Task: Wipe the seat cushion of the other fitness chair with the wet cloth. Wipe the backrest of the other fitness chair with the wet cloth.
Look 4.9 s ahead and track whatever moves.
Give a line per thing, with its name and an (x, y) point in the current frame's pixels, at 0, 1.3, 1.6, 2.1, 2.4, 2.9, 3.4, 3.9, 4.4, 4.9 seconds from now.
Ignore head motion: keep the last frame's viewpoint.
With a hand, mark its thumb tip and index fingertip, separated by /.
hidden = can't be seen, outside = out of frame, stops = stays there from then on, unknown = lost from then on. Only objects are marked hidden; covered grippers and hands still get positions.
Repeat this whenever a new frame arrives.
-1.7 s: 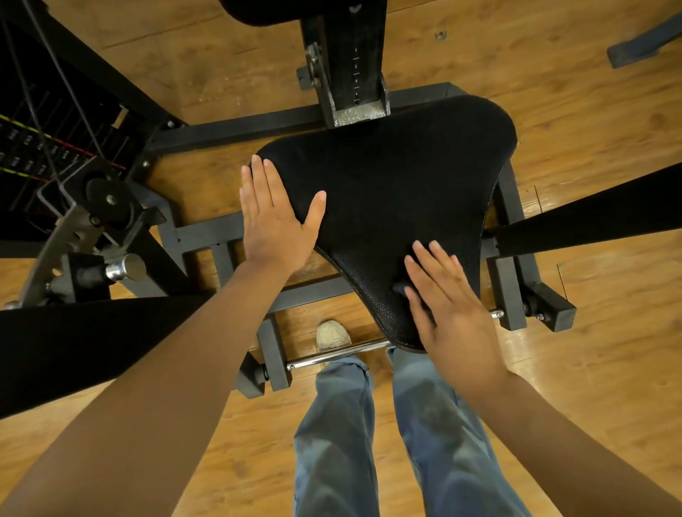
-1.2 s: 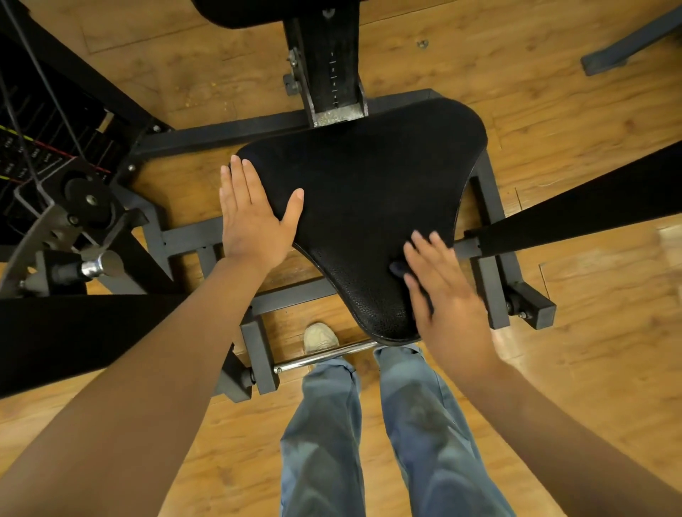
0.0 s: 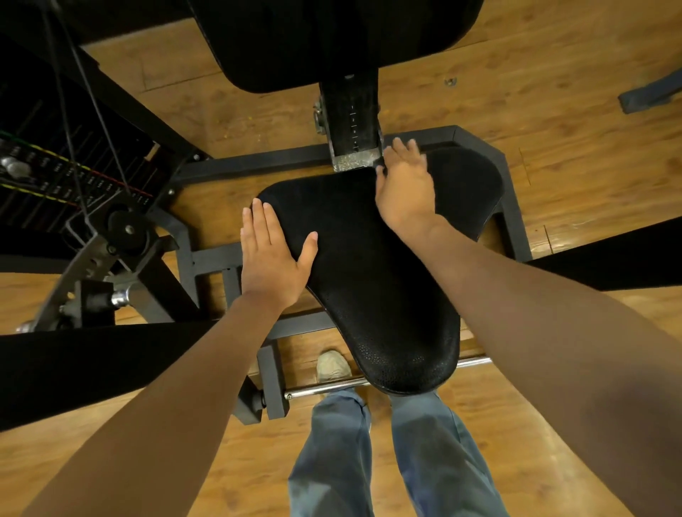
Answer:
dark cloth with blue patch: (396, 168) (408, 253) (445, 161) hidden hidden hidden hidden hidden hidden hidden
left hand: (310, 234)/(261, 203) (333, 274)/(302, 219) (334, 228)/(298, 176) outside unknown
right hand: (383, 169)/(390, 144) (417, 263)/(401, 232) (459, 172)/(432, 129) unknown

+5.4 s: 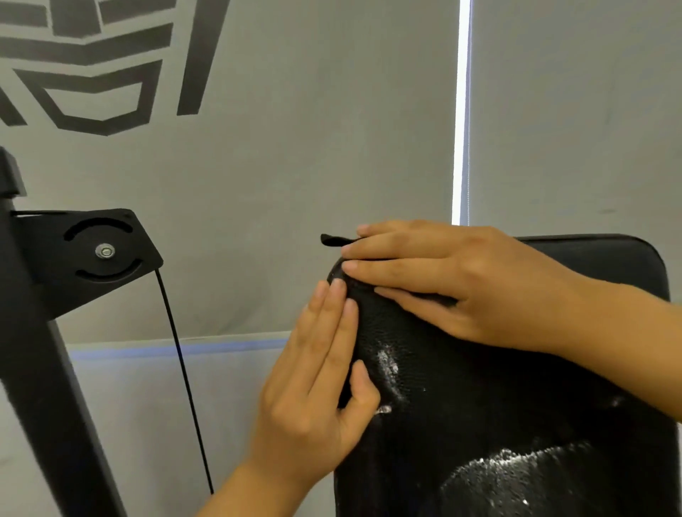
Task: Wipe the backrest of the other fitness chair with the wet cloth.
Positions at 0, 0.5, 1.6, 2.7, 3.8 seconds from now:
dark cloth with blue patch: (410, 279) (377, 281) (482, 267) (633, 274) (623, 304)
left hand: (352, 344)/(345, 294) (350, 344)/(341, 299) (407, 359)/(365, 300) (400, 359)/(361, 299) (396, 360)/(360, 299)
right hand: (384, 285)/(350, 259) (357, 281)/(324, 255) (470, 269)/(431, 240) (630, 273)/(593, 237) (637, 326)/(597, 292)

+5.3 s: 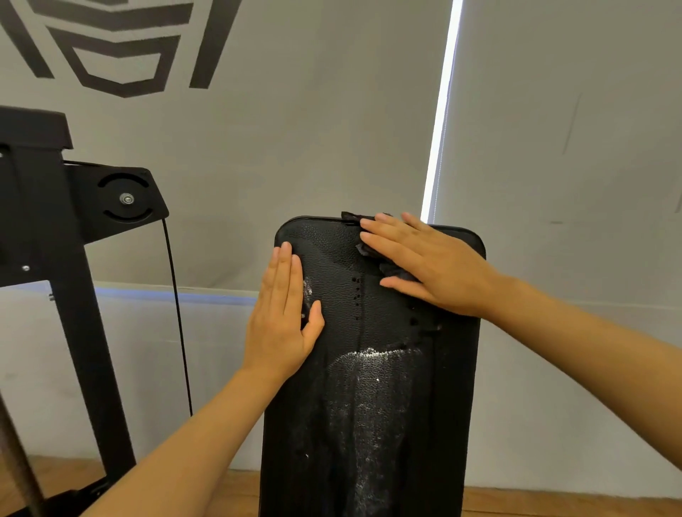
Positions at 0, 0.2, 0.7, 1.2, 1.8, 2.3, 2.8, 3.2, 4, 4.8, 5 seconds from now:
dark cloth with blue patch: (386, 256) (353, 252) (355, 261) (311, 247) (286, 250) (307, 253) (302, 282) (337, 291) (344, 285) (372, 286) (377, 283)
left hand: (314, 295)/(292, 254) (313, 295)/(291, 254) (310, 300)/(283, 254) (310, 306)/(275, 262) (306, 314)/(273, 269) (305, 323)/(277, 270) (305, 325)/(265, 270) (303, 323)/(265, 270) (304, 322)/(270, 270) (305, 325)/(298, 275) (314, 319)/(299, 271)
right hand: (381, 273)/(363, 227) (346, 261)/(335, 220) (362, 274)/(342, 242) (302, 262)/(293, 236) (280, 260)/(264, 240) (299, 260)/(293, 213) (297, 281)/(276, 259) (346, 306)/(315, 280) (348, 289)/(326, 266) (350, 295)/(353, 254) (375, 285)/(364, 265)

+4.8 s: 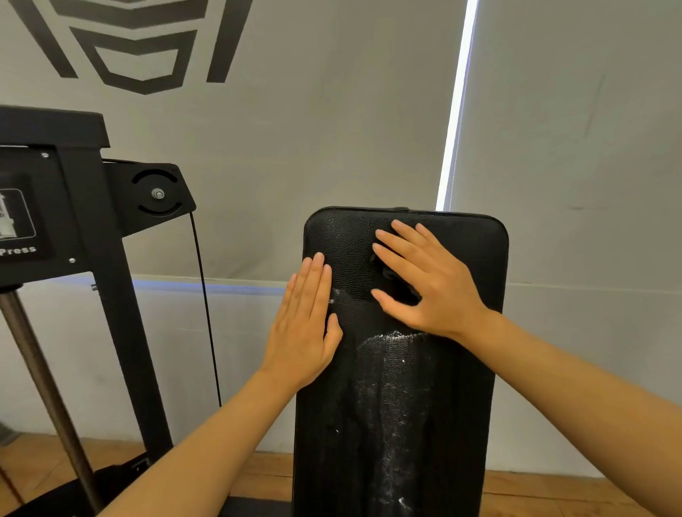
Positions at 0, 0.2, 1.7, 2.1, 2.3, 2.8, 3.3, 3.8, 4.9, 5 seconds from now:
dark cloth with blue patch: (396, 272) (400, 269) (501, 280) (482, 314) (477, 307) (477, 306) (471, 309) (392, 306) (372, 312) (342, 308)
left hand: (332, 309)/(324, 262) (340, 304)/(326, 258) (339, 306)/(323, 260) (339, 304)/(323, 260) (339, 305)/(322, 259) (340, 304)/(323, 260) (340, 306)/(325, 259) (337, 314)/(326, 262) (331, 331)/(321, 251) (327, 334)/(321, 250)
right hand: (376, 281)/(377, 241) (399, 271)/(388, 252) (490, 257)/(488, 247) (465, 303)/(465, 287) (461, 296)/(461, 278) (463, 294)/(460, 280) (457, 299)/(451, 282) (383, 303)/(373, 278) (360, 314)/(351, 277) (333, 313)/(325, 276)

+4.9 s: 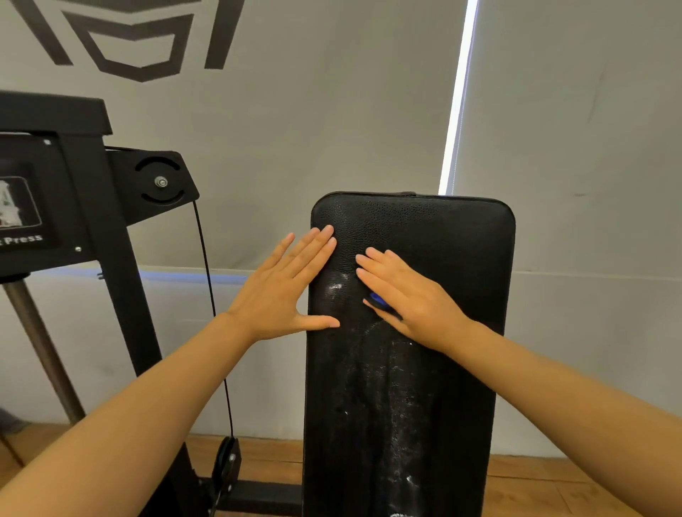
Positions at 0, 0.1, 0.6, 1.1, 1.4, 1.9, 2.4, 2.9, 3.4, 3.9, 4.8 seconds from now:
dark cloth with blue patch: (382, 296) (352, 293) (389, 304) (352, 296) (351, 294) (321, 286) (314, 283) (338, 291) (331, 323) (325, 339) (384, 331)
left hand: (341, 316)/(330, 237) (337, 318)/(331, 236) (331, 321)/(330, 236) (326, 322)/(330, 234) (326, 321)/(329, 225) (323, 318)/(327, 223) (322, 319)/(324, 223) (325, 323)/(324, 224) (322, 341)/(324, 231) (317, 351)/(324, 236) (334, 352)/(325, 238)
right hand: (369, 299)/(360, 263) (343, 298)/(334, 262) (381, 307)/(370, 270) (347, 313)/(331, 270) (361, 310)/(346, 281) (330, 289)/(312, 265) (326, 286)/(311, 261) (329, 318)/(328, 272) (337, 337)/(321, 312) (333, 354)/(313, 332) (400, 343)/(380, 322)

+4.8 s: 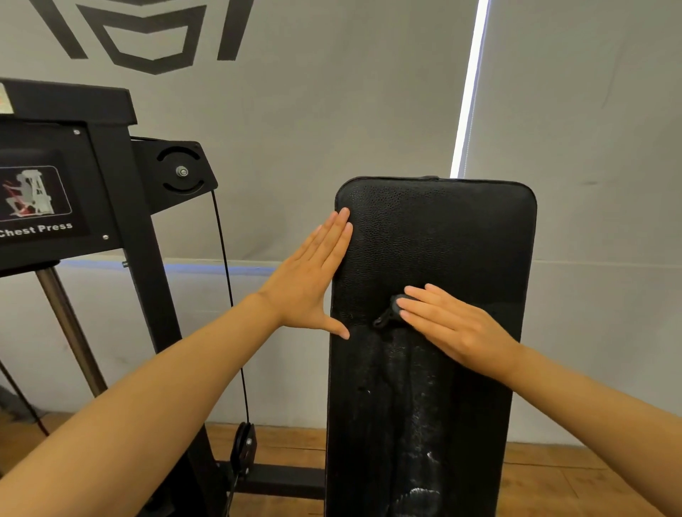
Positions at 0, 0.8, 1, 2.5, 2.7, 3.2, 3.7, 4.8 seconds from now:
dark cloth with blue patch: (405, 312) (381, 304) (397, 303) (477, 303) (430, 306) (505, 301) (502, 320) (429, 320)
left hand: (358, 332)/(347, 223) (374, 325)/(347, 227) (372, 328)/(346, 228) (375, 319)/(352, 241) (375, 317)/(354, 243) (367, 317)/(354, 247) (375, 319)/(355, 249) (376, 316)/(355, 249)
right hand: (420, 323)/(402, 303) (375, 318)/(365, 293) (404, 316)/(386, 296) (471, 305)/(468, 281) (424, 313)/(416, 289) (498, 305)/(499, 280) (488, 322)/(494, 292) (423, 329)/(423, 302)

